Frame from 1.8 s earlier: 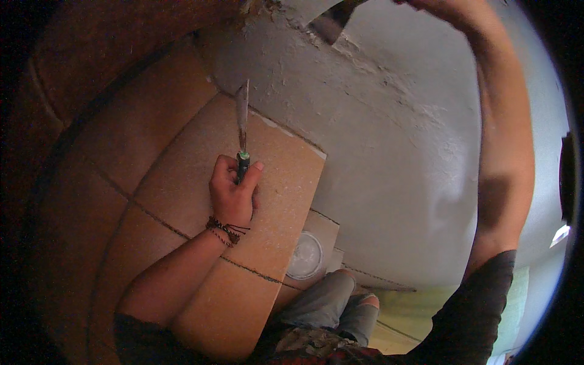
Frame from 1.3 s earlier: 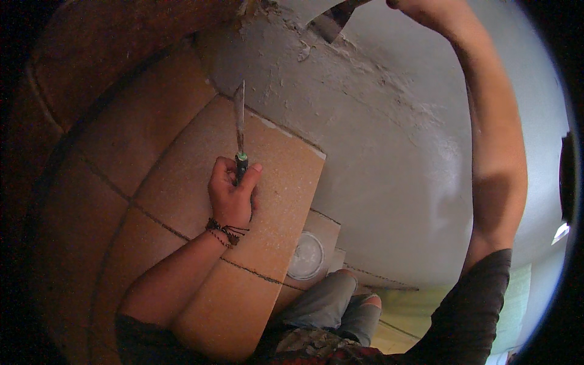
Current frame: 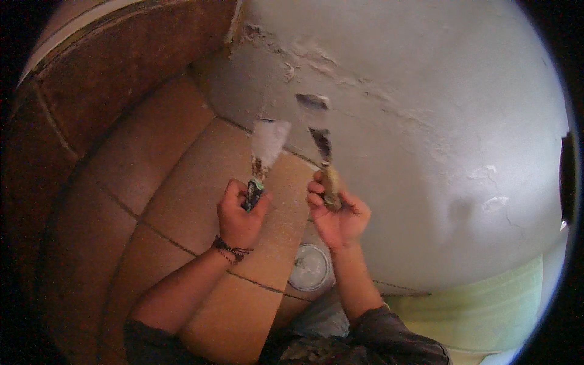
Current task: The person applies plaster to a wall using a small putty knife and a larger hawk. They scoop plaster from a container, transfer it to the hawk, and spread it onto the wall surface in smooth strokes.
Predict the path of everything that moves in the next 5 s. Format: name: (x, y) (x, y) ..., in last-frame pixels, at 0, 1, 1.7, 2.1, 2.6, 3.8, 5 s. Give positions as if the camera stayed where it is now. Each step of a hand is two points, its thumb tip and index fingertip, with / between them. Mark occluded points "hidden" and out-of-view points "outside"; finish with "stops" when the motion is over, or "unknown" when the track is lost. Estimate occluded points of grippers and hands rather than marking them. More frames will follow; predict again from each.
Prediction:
wide putty knife with black and green handle: (262, 164) (308, 221) (208, 167) (210, 169) (212, 170) (208, 172) (306, 225)
small putty knife with wooden handle: (324, 151) (399, 197) (285, 128) (264, 125) (270, 114) (258, 98) (374, 201)
left hand: (265, 193)/(247, 195) (291, 242)/(274, 230) (232, 183)/(215, 186) (232, 186)/(217, 188) (234, 188)/(219, 191) (233, 189)/(218, 192) (293, 246)/(283, 231)
right hand: (349, 196)/(325, 166) (430, 220)/(421, 198) (270, 179)/(277, 156) (242, 164)/(256, 147) (251, 150)/(267, 133) (229, 133)/(247, 119) (386, 220)/(384, 200)

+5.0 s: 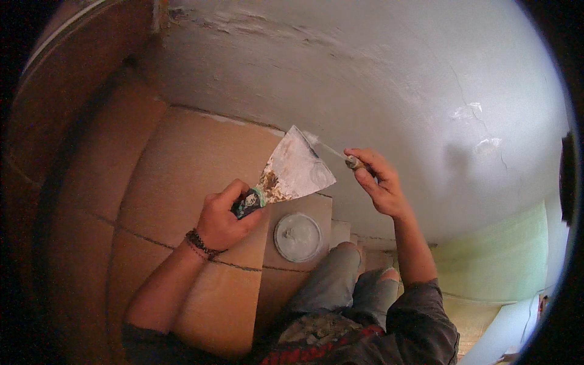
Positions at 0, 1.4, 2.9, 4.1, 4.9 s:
wide putty knife with black and green handle: (272, 187) (263, 167) (210, 151) stops
small putty knife with wooden handle: (339, 155) (390, 159) (276, 30) (296, 23) outside
left hand: (262, 210)/(250, 196) (261, 198)/(249, 187) (224, 172)/(219, 175) stops
right hand: (355, 173)/(349, 153) (406, 185)/(396, 175) (315, 48)/(289, 28) (339, 42)/(314, 22) outside

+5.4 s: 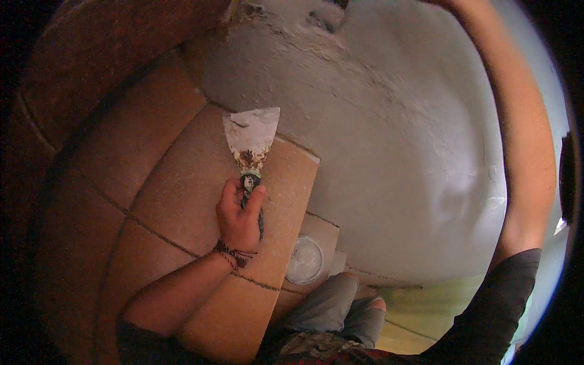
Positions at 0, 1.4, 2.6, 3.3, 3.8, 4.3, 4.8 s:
small putty knife with wooden handle: (338, 5) (343, 84) (327, 76) (324, 79) (347, 70) (352, 105) (389, 50)
right hand: outside (345, 113)/(358, 96) (321, 106)/(334, 92) (335, 109)/(340, 92) (366, 101)/(371, 84) (370, 129)/(373, 111) (412, 76)/(408, 55)

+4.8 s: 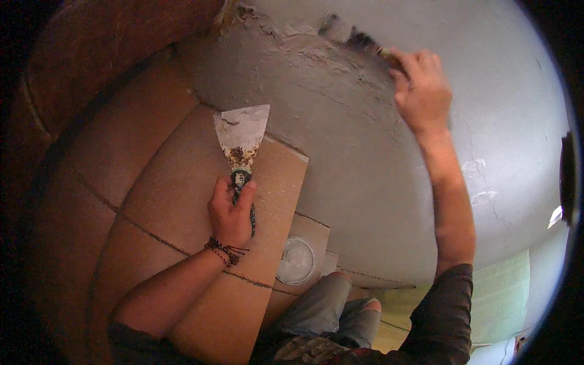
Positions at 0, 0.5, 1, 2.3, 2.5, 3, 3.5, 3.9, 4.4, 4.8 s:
wide putty knife with black and green handle: (241, 157) (246, 156) (242, 157) (242, 158) (242, 157) (236, 158) (238, 157) (260, 164) (302, 216) (306, 233)
small putty knife with wooden handle: (370, 47) (354, 10) (323, 10) (321, 10) (319, 12) (322, 17) (338, 48) (346, 149) (363, 198) (371, 218)
left hand: (250, 182)/(242, 184) (251, 183)/(245, 183) (252, 182)/(245, 183) (252, 182)/(244, 184) (250, 182)/(243, 183) (247, 184)/(240, 184) (248, 182)/(241, 182) (263, 192)/(255, 188) (286, 242)/(281, 228) (283, 254)/(281, 239)
right hand: (394, 71)/(390, 51) outside outside outside outside outside (368, 76)/(362, 61) (365, 172)/(338, 169) (377, 210)/(373, 196) (385, 225)/(384, 211)

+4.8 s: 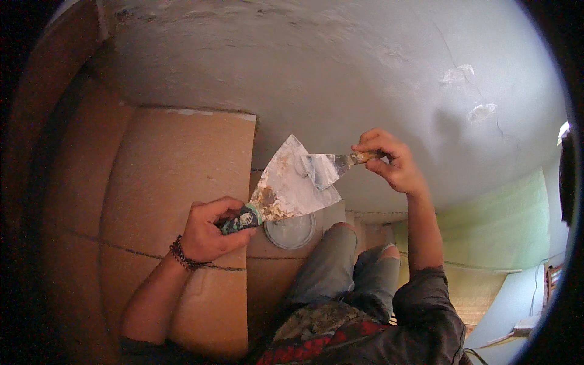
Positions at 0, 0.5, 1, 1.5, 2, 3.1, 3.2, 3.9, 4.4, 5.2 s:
wide putty knife with black and green handle: (269, 201) (275, 200) (271, 197) (264, 196) (276, 213) (287, 209) (286, 209) (266, 198) (281, 211) (304, 212)
small putty knife with wooden handle: (346, 162) (366, 163) (379, 159) (377, 186) (361, 217) (375, 222) (374, 222) (373, 214) (351, 209) (356, 208)
left hand: (250, 232)/(243, 216) (255, 231)/(251, 211) (253, 230)/(247, 210) (255, 230)/(247, 213) (268, 246)/(254, 231) (257, 231)/(258, 221) (256, 229)/(257, 220) (255, 226)/(244, 213) (272, 240)/(260, 225) (295, 242)/(285, 228)
right hand: (366, 165)/(358, 149) (378, 173)/(373, 158) (399, 168)/(383, 172) (400, 182)/(387, 196) (380, 234)/(370, 230) (402, 234)/(385, 247) (402, 233)/(386, 247) (394, 228)/(374, 229) (369, 225)/(359, 222) (373, 225)/(362, 224)

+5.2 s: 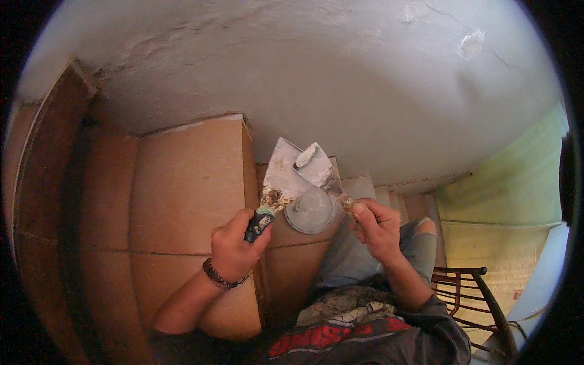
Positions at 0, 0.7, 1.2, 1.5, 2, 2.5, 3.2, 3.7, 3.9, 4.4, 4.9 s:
wide putty knife with black and green handle: (273, 197) (188, 195) stops
small putty knife with wooden handle: (336, 189) (244, 105) (151, 83) (143, 82) (164, 89) (127, 99) (159, 79) (155, 100) (133, 83) (111, 69) (99, 80)
left hand: (267, 228)/(254, 214) (207, 200)/(206, 208) stops
right hand: (356, 206)/(347, 206) (275, 130)/(262, 116) (186, 85)/(160, 77) (183, 78)/(152, 79) (205, 98)/(173, 91) (154, 110)/(139, 100) (202, 89)/(171, 78) (198, 110)/(167, 102) (167, 67)/(140, 77) (124, 32)/(106, 53) (107, 41)/(96, 61)

